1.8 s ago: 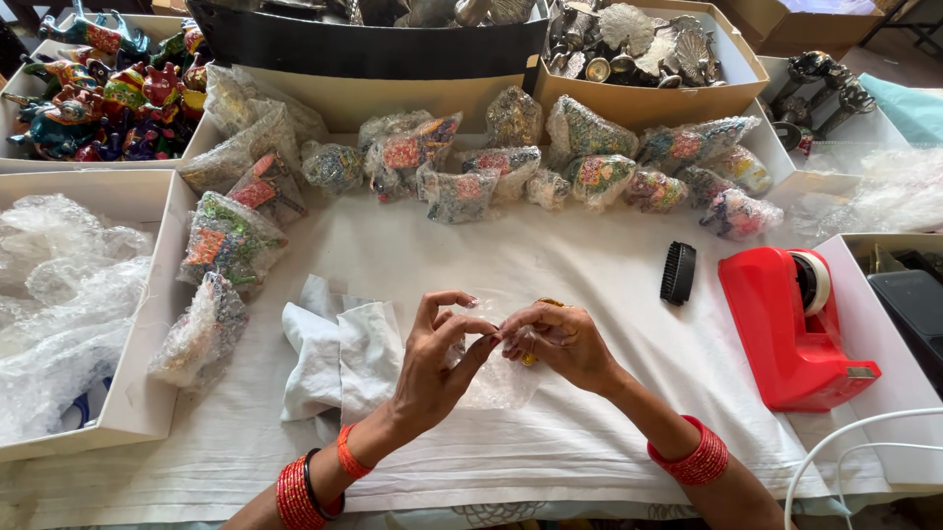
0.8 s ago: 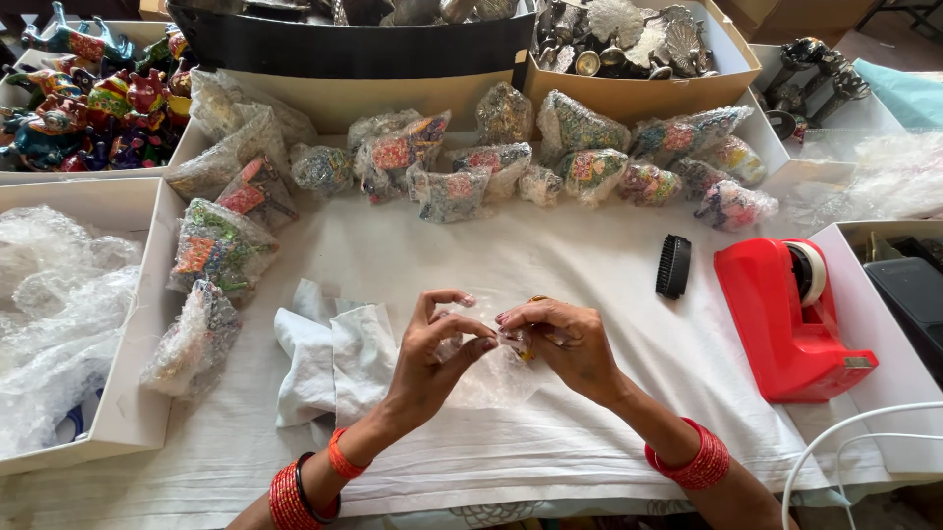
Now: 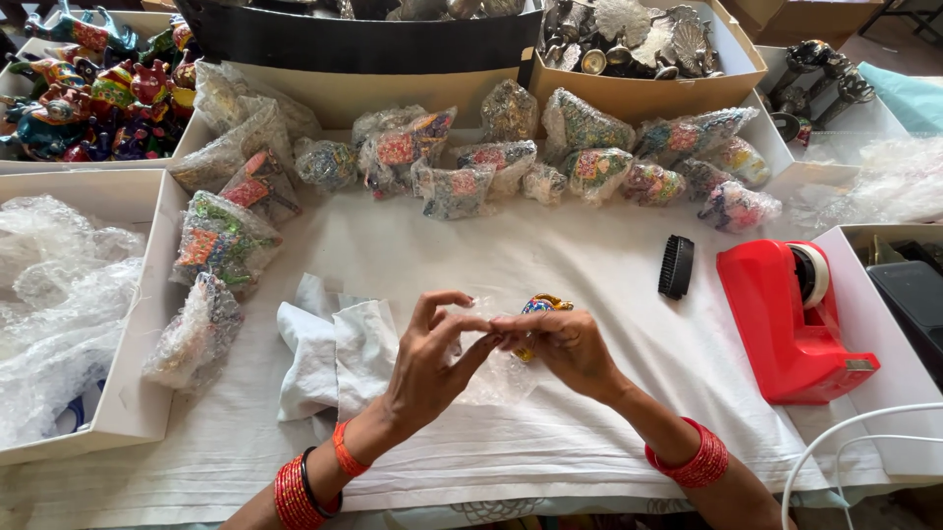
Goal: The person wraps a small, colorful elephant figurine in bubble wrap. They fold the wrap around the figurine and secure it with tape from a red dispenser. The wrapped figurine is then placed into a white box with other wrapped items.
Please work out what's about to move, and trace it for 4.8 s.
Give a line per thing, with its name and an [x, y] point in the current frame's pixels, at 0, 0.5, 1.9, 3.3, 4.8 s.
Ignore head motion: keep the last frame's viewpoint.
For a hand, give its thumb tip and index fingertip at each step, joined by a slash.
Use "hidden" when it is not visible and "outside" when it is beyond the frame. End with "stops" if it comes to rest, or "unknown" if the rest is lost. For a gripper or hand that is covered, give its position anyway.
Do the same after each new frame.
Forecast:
clear bubble wrap sheet: [489, 353] [492, 340] [487, 353] [482, 352] [503, 205]
left hand: [495, 344]/[488, 321] [460, 308]/[454, 263] [503, 352]/[483, 295] [453, 308]/[446, 291] [456, 197]/[490, 159]
right hand: [520, 333]/[503, 318] [578, 270]/[563, 249] [551, 291]/[534, 260] [520, 318]/[520, 319] [597, 250]/[587, 259]

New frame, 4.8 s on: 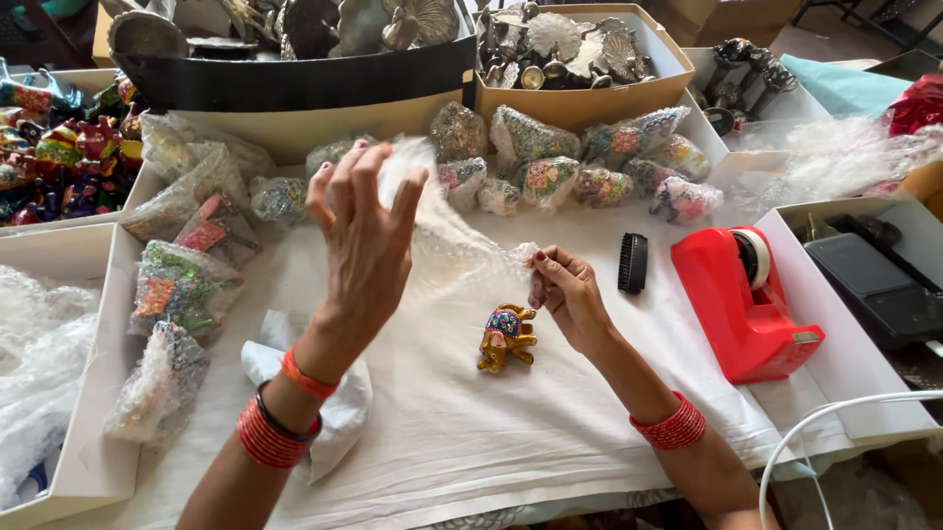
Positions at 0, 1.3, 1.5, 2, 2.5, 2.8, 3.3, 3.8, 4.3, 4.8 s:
clear bubble wrap sheet: [446, 224] [454, 209] [473, 239] [500, 236] [499, 232] [457, 244] [456, 245] [492, 254] [502, 254] [500, 239]
left hand: [400, 220]/[425, 182] [502, 269]/[488, 265] [512, 295]/[503, 277] [487, 260]/[481, 213] [497, 252]/[497, 230] [510, 262]/[514, 250] [508, 259]/[509, 247] [502, 268]/[491, 282] [497, 280]/[490, 274] [522, 286]/[511, 244]
right hand: [542, 258]/[534, 267] [548, 265]/[554, 221] [521, 298]/[514, 260] [530, 285]/[535, 267] [519, 292]/[517, 262] [528, 284]/[519, 277] [532, 283]/[520, 281] [544, 276]/[534, 277] [579, 246]/[570, 244] [568, 256]/[560, 250]

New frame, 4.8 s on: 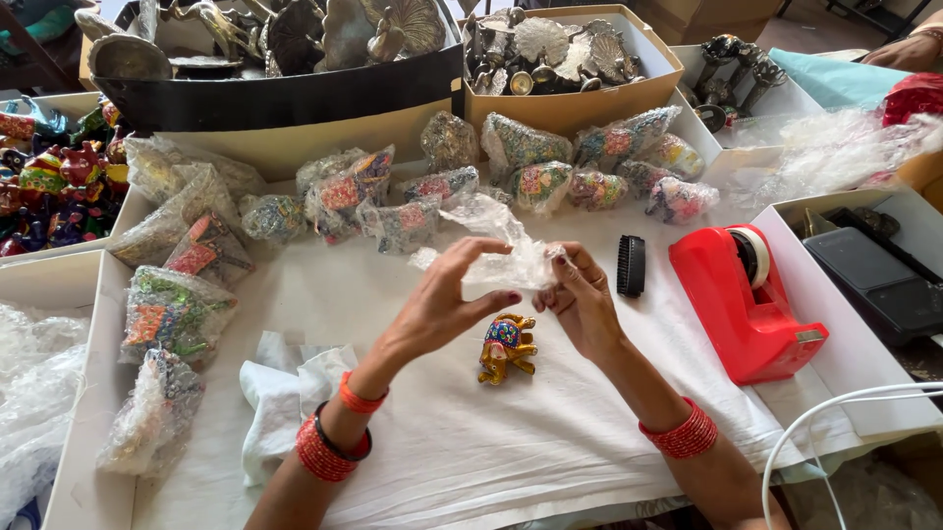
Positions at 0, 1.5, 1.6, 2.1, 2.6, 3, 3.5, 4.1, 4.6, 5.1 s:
clear bubble wrap sheet: [494, 247] [500, 290] [502, 291] [505, 295] [491, 298] [501, 302] [494, 301] [476, 292] [482, 245] [472, 312]
left hand: [517, 296]/[505, 253] [497, 263]/[499, 259] [504, 270]/[506, 261] [509, 276]/[516, 263] [511, 279]/[515, 275] [525, 290]/[513, 268] [504, 271]/[508, 263] [492, 262]/[493, 261] [505, 275]/[482, 243] [510, 301]/[505, 291]
right hand: [564, 262]/[556, 255] [538, 275]/[542, 255] [528, 279]/[535, 260] [522, 281]/[533, 266] [532, 271]/[536, 259] [525, 277]/[535, 233] [542, 271]/[539, 258] [548, 267]/[539, 248] [559, 262]/[556, 251] [526, 317]/[517, 269]

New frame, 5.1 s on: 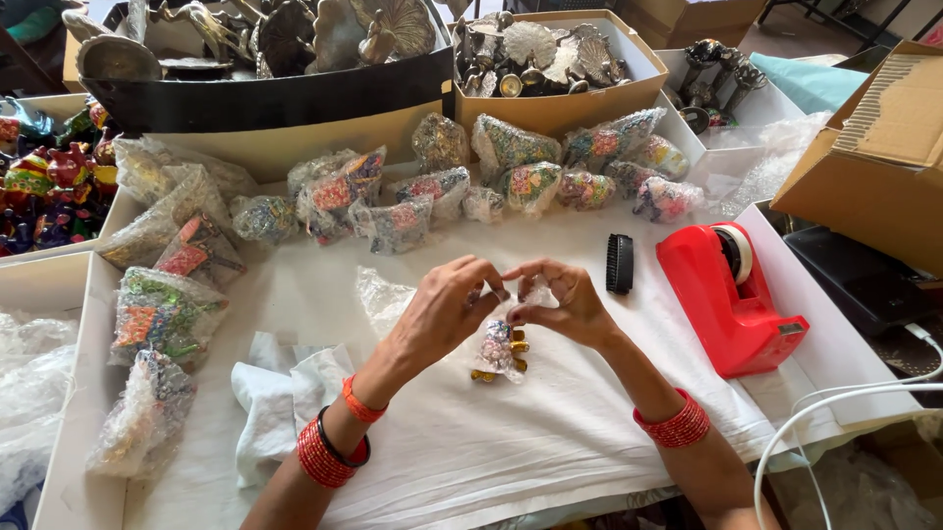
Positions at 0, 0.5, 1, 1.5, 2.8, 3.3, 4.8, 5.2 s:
clear bubble wrap sheet: [464, 312] [465, 324] [484, 348] [461, 303] [414, 205] [469, 192] [506, 282] [468, 264]
crumpled scrap of clear tape: hidden hidden [550, 283] [600, 248] [579, 258] [578, 256] hidden hidden
left hand: [501, 300]/[496, 290] [493, 301]/[488, 295] [538, 319]/[527, 324] [463, 267]/[465, 278] [413, 150]/[410, 119] [460, 200]/[454, 133] [501, 232]/[495, 226] [529, 326]/[519, 316]
right hand: [517, 316]/[507, 270] [496, 333]/[491, 294] [554, 256]/[548, 250] [608, 213]/[608, 187] [589, 228]/[571, 242] [575, 239]/[569, 215] [564, 256]/[542, 272] [557, 268]/[547, 241]

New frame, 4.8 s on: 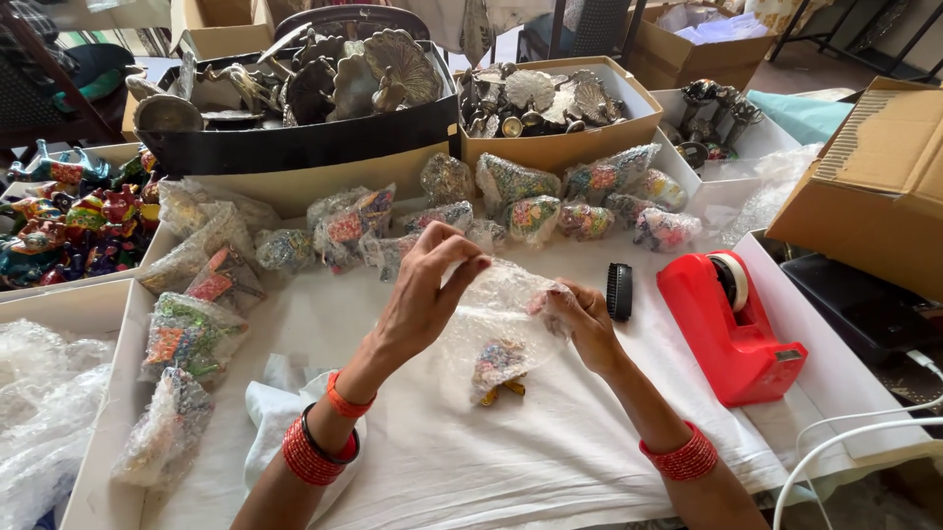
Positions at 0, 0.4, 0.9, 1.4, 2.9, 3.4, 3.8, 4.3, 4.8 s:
clear bubble wrap sheet: [498, 317] [461, 299] [422, 289] [440, 292] [471, 298] [476, 280] [478, 276] [451, 280] [450, 290]
crumpled scrap of clear tape: hidden hidden [547, 325] [550, 333] [553, 325] [560, 317] [565, 311] [542, 322] [545, 322]
left hand: [489, 268]/[484, 262] [517, 359]/[509, 349] [455, 287]/[472, 290] [501, 316]/[507, 313] [503, 322]/[495, 285] [505, 327]/[486, 300] [494, 328]/[493, 307] [469, 305]/[472, 305] [478, 309]/[494, 313]
right hand: [556, 291]/[536, 306] [547, 302]/[536, 277] [528, 312]/[519, 266] [512, 321]/[519, 304] [518, 322]/[518, 308] [531, 313]/[526, 308] [563, 281]/[557, 283] [522, 313]/[519, 308] [515, 331]/[506, 322]

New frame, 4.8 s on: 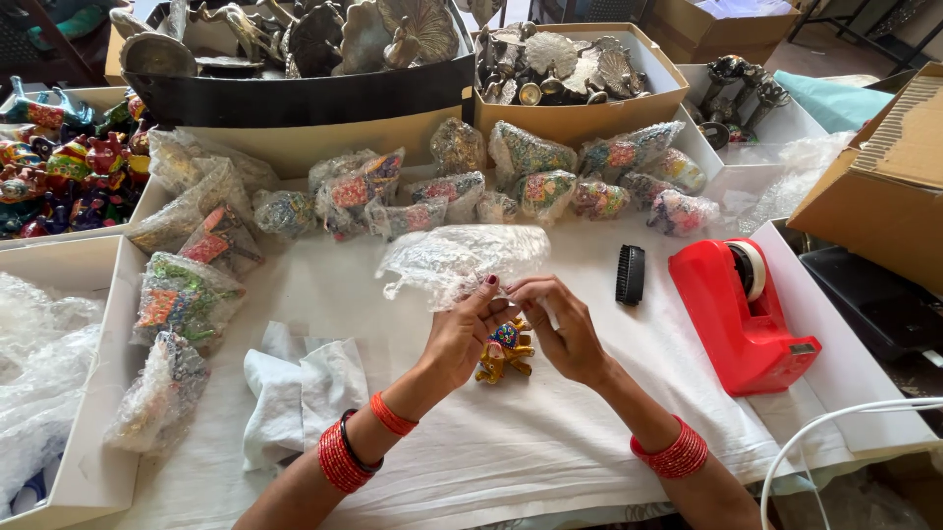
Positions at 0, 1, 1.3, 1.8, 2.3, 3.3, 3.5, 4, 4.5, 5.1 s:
clear bubble wrap sheet: [461, 261] [431, 288] [412, 280] [423, 259] [429, 312] [435, 296] [427, 283] [431, 272] stops
crumpled scrap of clear tape: [558, 298] [562, 297] [606, 280] [574, 220] [372, 231] hidden hidden hidden hidden [479, 196]
left hand: [489, 281]/[504, 286] [507, 301]/[510, 291] [476, 296]/[491, 291] [424, 289]/[430, 288] [420, 289]/[436, 284] [434, 300]/[439, 303] [430, 298]/[441, 299] [413, 268]/[453, 280] [432, 279]/[462, 278] [440, 281]/[459, 281]
right hand: [527, 306]/[519, 297] [547, 277]/[543, 277] [604, 248]/[606, 245] [585, 215]/[584, 190] [369, 196]/[350, 230] [423, 200]/[383, 196] [441, 186]/[405, 183] [550, 143]/[533, 175] [499, 167]/[494, 158] [499, 175]/[466, 187]

